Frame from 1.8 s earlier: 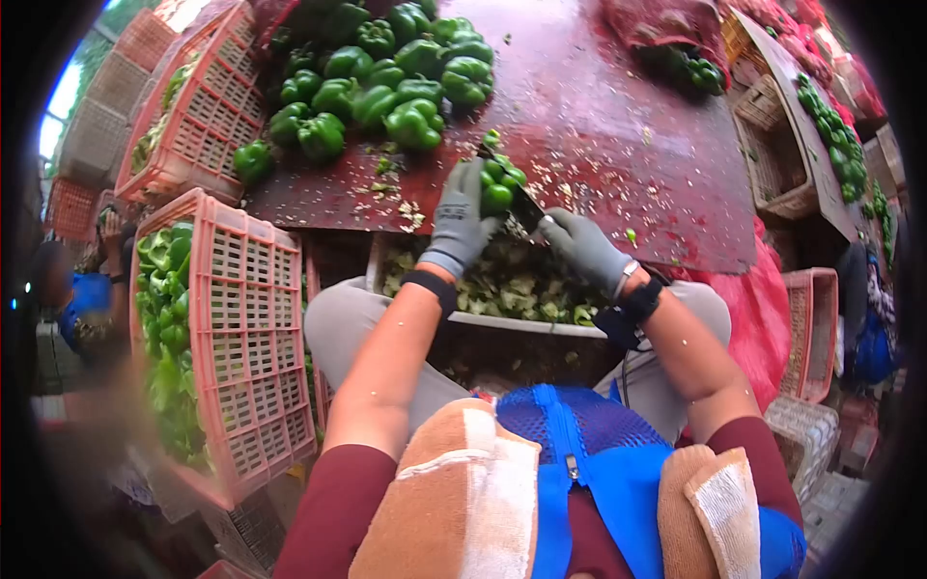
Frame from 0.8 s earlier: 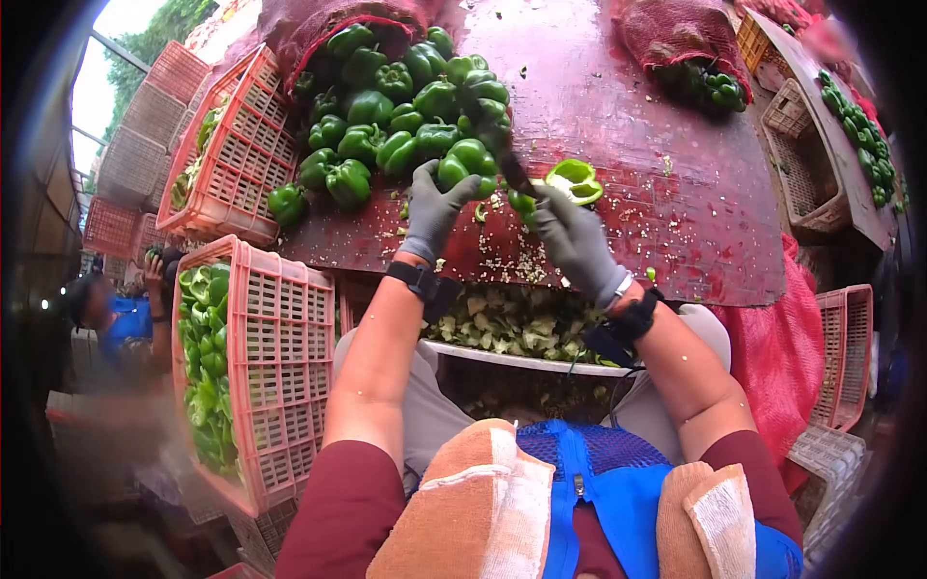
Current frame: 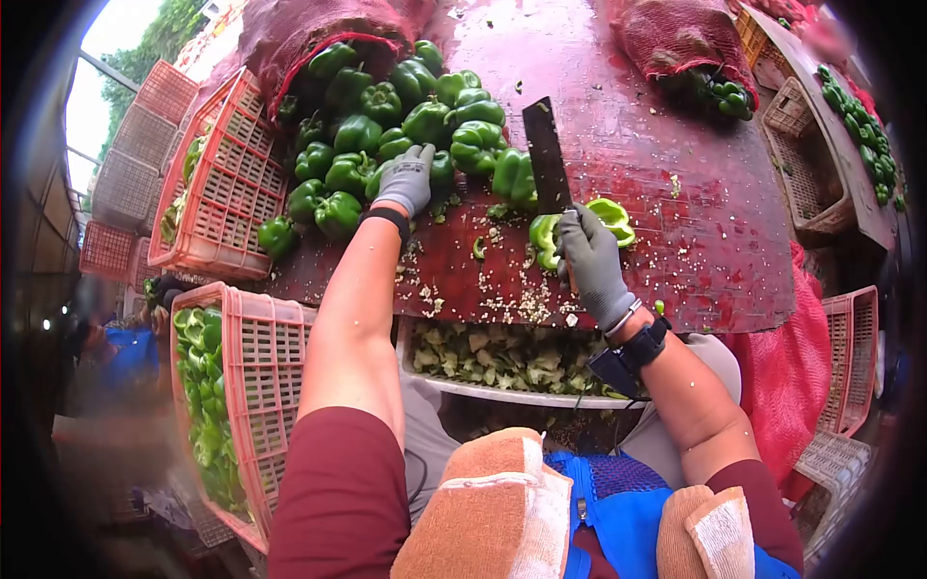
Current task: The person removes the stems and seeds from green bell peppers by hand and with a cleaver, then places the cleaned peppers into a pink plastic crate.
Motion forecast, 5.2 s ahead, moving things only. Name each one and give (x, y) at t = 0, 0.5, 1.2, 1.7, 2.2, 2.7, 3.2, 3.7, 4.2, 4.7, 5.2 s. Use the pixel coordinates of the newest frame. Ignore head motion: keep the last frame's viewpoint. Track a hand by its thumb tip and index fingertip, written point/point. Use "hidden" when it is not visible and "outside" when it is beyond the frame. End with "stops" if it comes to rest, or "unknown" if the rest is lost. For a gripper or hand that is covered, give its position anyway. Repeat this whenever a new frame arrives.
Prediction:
cleaver with wooden handle: (547, 162) (504, 218) (529, 178) (507, 178) (542, 147) (547, 96) (533, 151) (526, 133) (473, 174) (523, 146) (473, 157)
green bell pepper: (436, 169) (466, 199) (507, 260) stops
green bell pepper: (477, 146) (477, 146) (482, 139) (481, 182) (503, 176) (503, 176) (503, 176) (503, 176) hidden hidden hidden
green bell pepper: (427, 123) (427, 123) (427, 123) (427, 123) (429, 115) (497, 122) (500, 145) (512, 161) (512, 161) hidden hidden
green bell pepper: (477, 113) (477, 113) (477, 113) (477, 113) (477, 113) (477, 113) (477, 113) (429, 133) (448, 181) (481, 169) hidden
green bell pepper: (385, 194) (385, 194) (385, 194) (385, 194) (385, 194) (385, 194) (385, 194) (385, 194) (385, 194) (385, 194) (397, 219)
left hand: (428, 175)/(432, 150) (458, 206)/(453, 196) (486, 152)/(453, 135) (483, 199)/(464, 165) (451, 118)/(445, 111) (484, 124)/(475, 123) (488, 159)/(482, 153) (430, 113)/(425, 110) (441, 172)/(436, 171) (430, 173)/(430, 167) (391, 220)/(389, 210)
right hand: (565, 214)/(554, 210) (527, 262)/(530, 240) (554, 227)/(550, 220) (544, 228)/(536, 222) (564, 196)/(550, 195) (577, 186)/(573, 160) (558, 197)/(547, 209) (553, 185)/(550, 178) (517, 219)/(512, 207) (548, 183)/(537, 183) (514, 222)/(512, 203)

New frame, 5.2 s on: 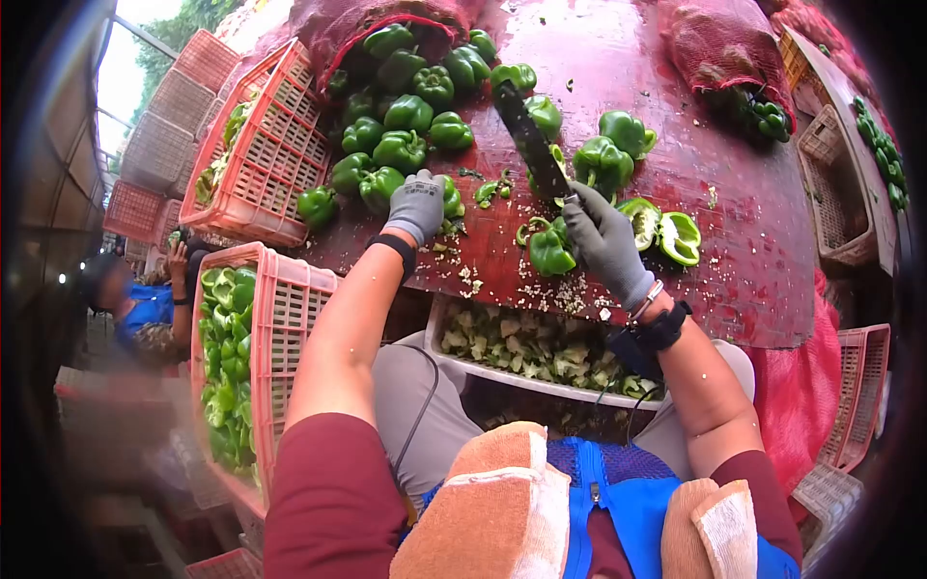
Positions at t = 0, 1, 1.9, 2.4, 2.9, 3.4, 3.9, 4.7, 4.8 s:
cleaver with wooden handle: (532, 145) (544, 164) (558, 164) (558, 143) (543, 87) (541, 152) (498, 164) (518, 175) (517, 174)
green bell pepper: (445, 198) (493, 193) (493, 193) (493, 193) (493, 193) (493, 193) (493, 193) hidden hidden
green bell pepper: (450, 132) (456, 132) (499, 158) (519, 148) hidden hidden hidden hidden hidden
green bell pepper: (400, 151) (400, 151) (400, 151) (404, 147) (482, 126) (412, 159) stops
green bell pepper: (381, 188) (381, 188) (381, 188) (381, 188) (381, 188) (381, 188) (390, 199) (451, 170) (457, 178)
left hand: (438, 199)/(436, 190) (461, 144)/(451, 111) (515, 163)/(493, 147) (408, 149)/(411, 143) (463, 136)/(453, 130) (433, 153)/(425, 148) (403, 215)/(376, 195) (461, 184)/(443, 163) (444, 178)/(436, 157)
right hand: (566, 210)/(563, 193) (568, 210)/(557, 208) (582, 198)/(570, 204) (580, 188)/(568, 189) (571, 200)/(568, 155) (568, 191)/(555, 186) (536, 220)/(527, 208) (546, 210)/(534, 216) (545, 209)/(533, 214)

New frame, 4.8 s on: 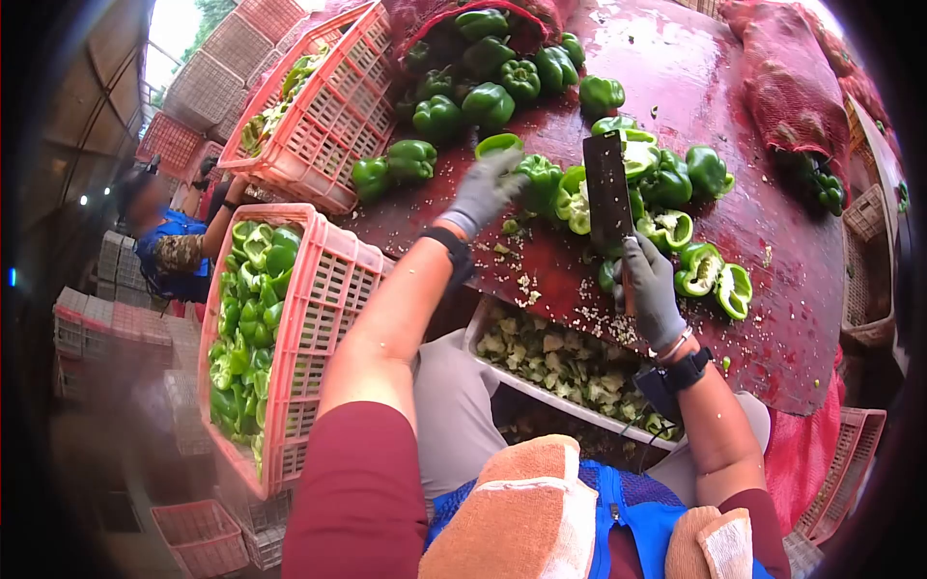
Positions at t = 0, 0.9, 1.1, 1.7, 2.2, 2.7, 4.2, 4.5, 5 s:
cleaver with wooden handle: (608, 195) (601, 224) (617, 190) (630, 163) (617, 146) (644, 166) (624, 164) (626, 153) (686, 110)
green bell pepper: (411, 161) (569, 174) (566, 146) hidden hidden hidden hidden hidden hidden
small green bell pepper: (371, 178) (371, 178) (371, 178) (381, 174) (578, 137) hidden hidden hidden hidden
green bell pepper: (488, 106) (488, 106) (488, 106) (488, 106) (488, 106) (488, 106) (569, 162) (572, 150) hidden
green bell pepper: (437, 117) (437, 117) (437, 117) (437, 117) (437, 117) (437, 117) (437, 117) (437, 120) (550, 124)
left hand: (525, 180)/(520, 155) (574, 181)/(555, 157) (572, 155)/(545, 127) (392, 166)/(360, 157) (562, 154)/(564, 132) (527, 130)/(525, 102) (551, 167)/(554, 132) (451, 119)/(409, 106) (552, 158)/(526, 84)
right hand: (630, 238)/(615, 239) (618, 254)/(614, 244) (639, 234)/(627, 240) (651, 226)/(639, 217) (651, 242)/(650, 208) (662, 223)/(644, 218) (647, 215)/(633, 211) (645, 212)/(641, 198) (692, 241)/(687, 179)

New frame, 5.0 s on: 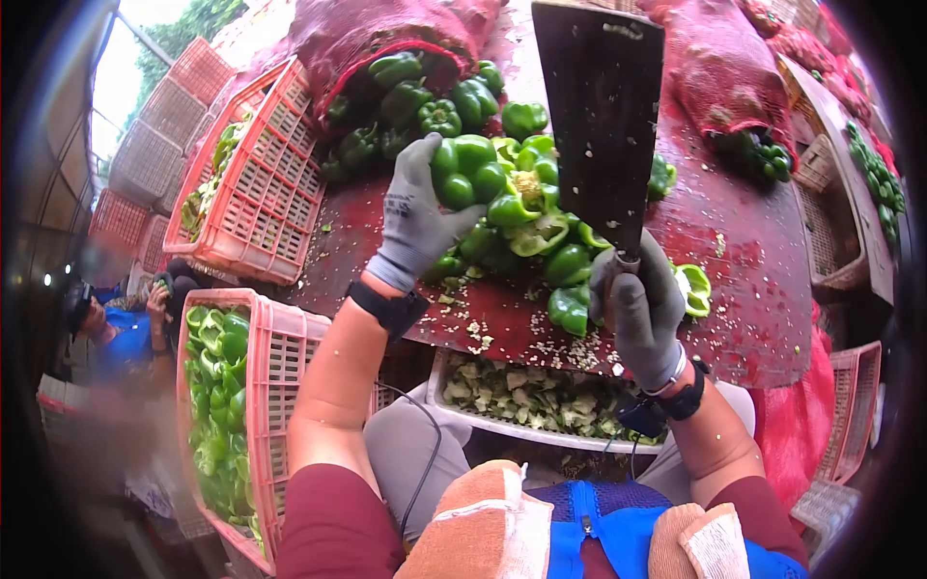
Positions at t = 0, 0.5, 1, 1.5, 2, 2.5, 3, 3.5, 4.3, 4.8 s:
cleaver with wooden handle: (603, 138) (582, 192) (560, 199) (554, 206) (523, 217) (528, 250) (538, 227) (530, 226) (617, 199) (600, 200)
green bell pepper: (468, 171) (497, 264) (511, 293) stops
green bell pepper: (358, 149) (358, 149) (349, 147) (352, 180) (387, 238) (473, 262) (453, 269) stops
small green bell pepper: hidden (390, 148) (390, 148) (390, 148) (390, 148) (390, 148) (390, 148) (409, 183) hidden hidden
left hand: (475, 207)/(434, 137) (509, 287)/(485, 220) (364, 144)/(361, 117) (353, 168)/(342, 163) (374, 239)/(364, 246) (455, 269)/(449, 266) (394, 176)/(395, 156) (390, 177)/(390, 177) (518, 207)/(519, 212) (445, 120)/(426, 115)
right hand: (625, 283)/(614, 211) (612, 246)/(593, 238) (592, 254)/(581, 245) (589, 262)/(578, 249) (572, 291)/(559, 263) (569, 298)/(552, 286) (575, 281)/(564, 265) (572, 284)/(559, 264) (647, 260)/(629, 249) (632, 260)/(619, 246)

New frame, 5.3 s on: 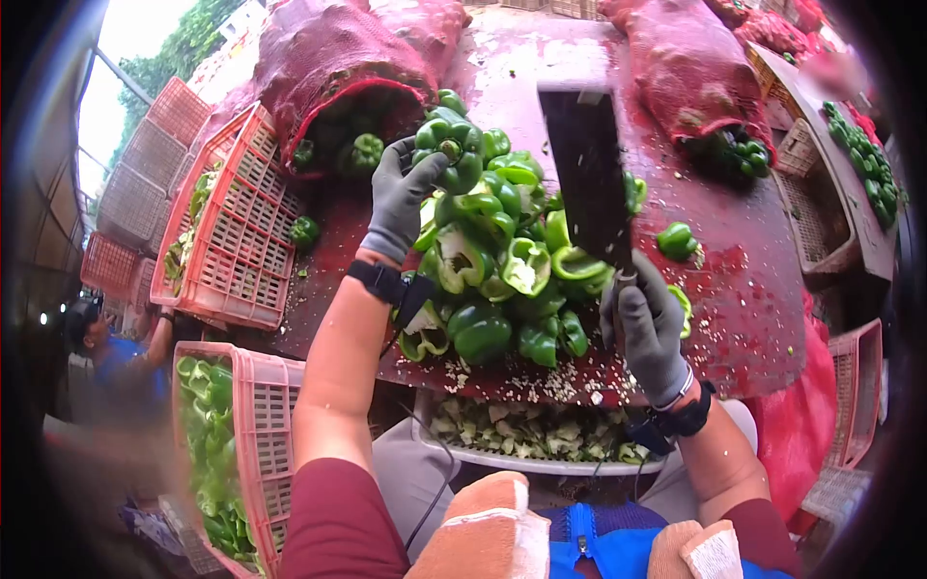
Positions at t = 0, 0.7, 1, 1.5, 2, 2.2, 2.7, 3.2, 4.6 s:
cleaver with wooden handle: (589, 181) (624, 220) (642, 166) (575, 178) (556, 215) (603, 215) (660, 227) (679, 182) (683, 224)
green bell pepper: (449, 151) (555, 240) hidden hidden hidden hidden hidden hidden hidden
green bell pepper: (365, 152) (365, 152) (365, 152) (360, 218) (511, 217) (546, 224) (654, 221) hidden hidden
green bell pepper: (422, 146) (422, 146) (422, 146) (422, 146) (422, 146) (422, 146) (422, 146) (412, 156) (617, 227)
left hand: (442, 159)/(429, 142) (542, 223)/(540, 201) (465, 195)/(448, 172) (370, 226)/(343, 208) (510, 242)/(487, 189) (549, 251)/(517, 197) (639, 240)/(610, 175) (447, 150)/(421, 131) (633, 262)/(610, 204)
right hand: (631, 292)/(612, 247) (645, 257)/(625, 269) (669, 239)/(647, 250) (611, 260)/(602, 232) (596, 303)/(594, 265) (632, 303)/(620, 272) (666, 281)/(646, 274) (695, 256)/(678, 252) (689, 271)/(669, 271)

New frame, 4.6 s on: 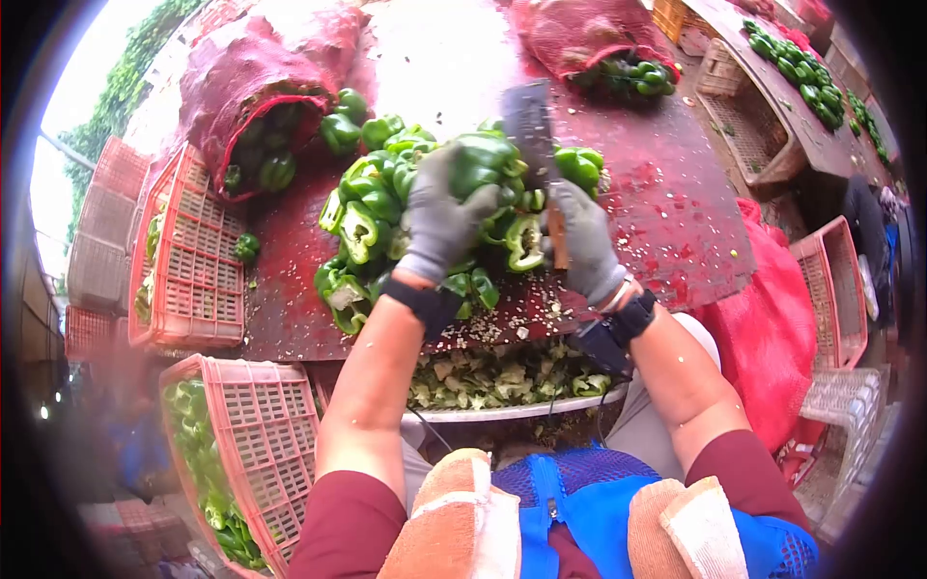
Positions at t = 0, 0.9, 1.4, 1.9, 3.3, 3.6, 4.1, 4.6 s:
cleaver with wooden handle: (532, 142) (535, 127) (500, 135) (417, 243) (644, 243) stops
green bell pepper: (484, 165) (494, 187) (494, 187) (494, 187) (494, 187) (494, 187) hidden hidden
green bell pepper: (340, 132) (339, 146) (271, 147) (375, 255) hidden hidden hidden hidden
green bell pepper half: hidden hidden hidden (531, 284) (534, 343) (530, 307) stops
green bell pepper half: (580, 236) (580, 236) (580, 236) (580, 236) (613, 267) (621, 275) (565, 309) (517, 383)
left hand: (495, 190)/(462, 145) (344, 160)/(333, 128) (251, 159)/(268, 136) (391, 258)/(366, 235) (530, 352)/(506, 302) (533, 338)/(504, 289) (572, 375)/(575, 341) (544, 460)/(545, 443)
right hand: (560, 185)/(543, 191) (556, 184)/(549, 180) (534, 199)/(518, 179) (484, 320)/(478, 284) (649, 277)/(620, 266) (665, 285)/(641, 268) (584, 342)/(571, 314) (520, 407)/(514, 375)

